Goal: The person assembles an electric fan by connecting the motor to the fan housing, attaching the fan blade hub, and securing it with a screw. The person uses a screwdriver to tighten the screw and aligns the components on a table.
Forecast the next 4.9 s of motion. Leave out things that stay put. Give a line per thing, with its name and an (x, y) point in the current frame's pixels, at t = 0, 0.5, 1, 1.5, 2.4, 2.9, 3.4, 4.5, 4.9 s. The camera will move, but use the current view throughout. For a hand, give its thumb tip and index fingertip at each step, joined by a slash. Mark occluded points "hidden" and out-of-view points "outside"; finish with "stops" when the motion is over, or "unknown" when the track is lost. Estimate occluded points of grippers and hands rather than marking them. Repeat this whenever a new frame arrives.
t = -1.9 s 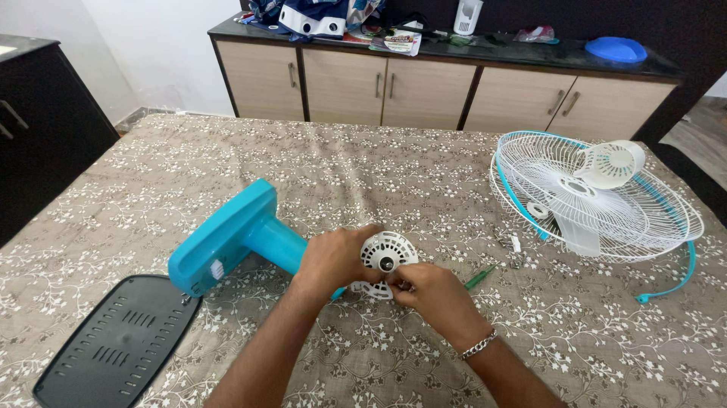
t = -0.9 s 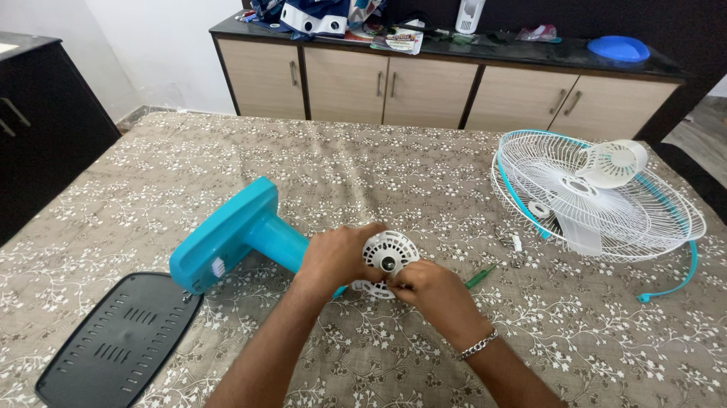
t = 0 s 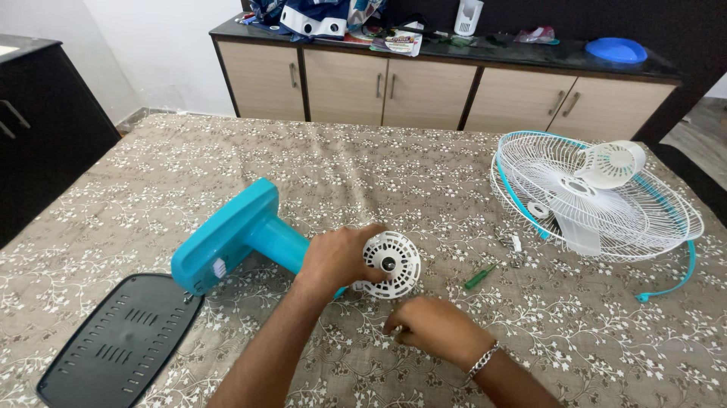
right hand: (401, 340)/(391, 334) (399, 341)/(394, 334) (403, 333)/(401, 325) (406, 339)/(401, 332) (396, 297)/(397, 289) (392, 303)/(396, 290) (391, 297)/(397, 287) (389, 296)/(399, 282) (428, 273)/(421, 266)

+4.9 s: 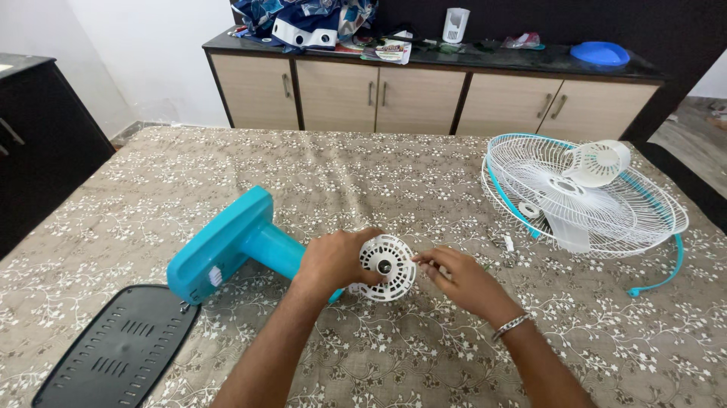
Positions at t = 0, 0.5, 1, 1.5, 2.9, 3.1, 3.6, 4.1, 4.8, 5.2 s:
green screwdriver: (473, 277) (472, 279) (452, 256) (411, 276) (403, 281) (398, 282) hidden hidden hidden hidden
right hand: (424, 272)/(417, 266) (478, 285)/(466, 277) (442, 262)/(443, 255) (399, 285)/(410, 268) (395, 295)/(400, 272) (392, 295)/(399, 273) (389, 308)/(382, 288) (396, 298)/(387, 283) stops

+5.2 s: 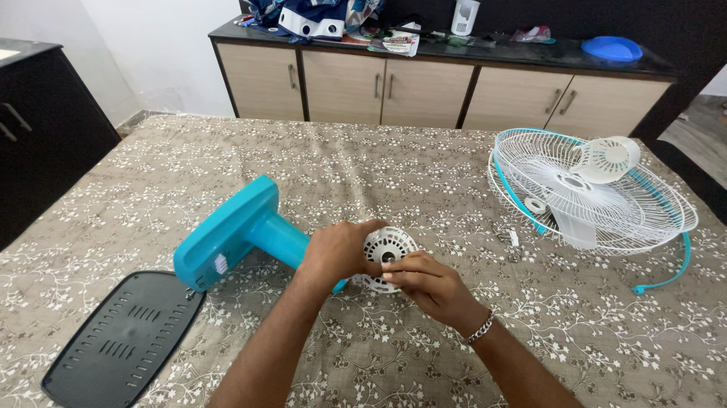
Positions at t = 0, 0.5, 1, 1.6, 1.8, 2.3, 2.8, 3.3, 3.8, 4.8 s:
green screwdriver: hidden (403, 279) (437, 256) (444, 267) stops
left hand: (379, 278)/(385, 225) (383, 278)/(386, 224) (386, 281)/(384, 228) (382, 285)/(384, 229) (384, 286)/(385, 230) (383, 287)/(384, 230) (379, 315)/(376, 227) (378, 318)/(375, 230) (375, 315)/(374, 229) (373, 313)/(382, 225)
right hand: (394, 293)/(387, 280) (399, 287)/(397, 265) (431, 259)/(427, 241) (383, 292)/(389, 268) (388, 287)/(394, 266) (389, 285)/(396, 265) (388, 288)/(394, 266) (388, 287)/(393, 268) (385, 286)/(393, 261) (384, 283)/(396, 253)

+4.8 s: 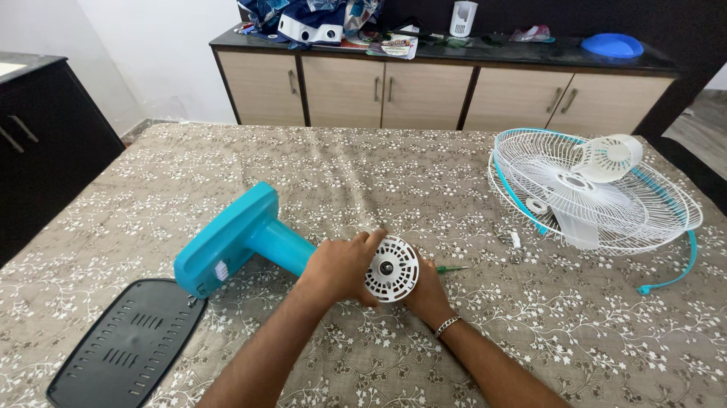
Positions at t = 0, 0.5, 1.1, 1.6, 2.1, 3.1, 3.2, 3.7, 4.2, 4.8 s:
small metal screw: hidden hidden hidden hidden hidden hidden hidden (506, 257) (481, 231) (409, 248)
left hand: (374, 315)/(381, 227) (354, 301)/(348, 225) (345, 288)/(335, 246) (357, 289)/(355, 253) (350, 288)/(354, 264) stops
right hand: (386, 285)/(397, 255) (389, 283)/(398, 262) (394, 281)/(399, 254) (395, 281)/(398, 265) (394, 289)/(401, 248) (508, 258)/(507, 250) (513, 260)/(510, 255) (508, 260)/(511, 254) (485, 239)/(482, 234) (418, 252)/(412, 249)

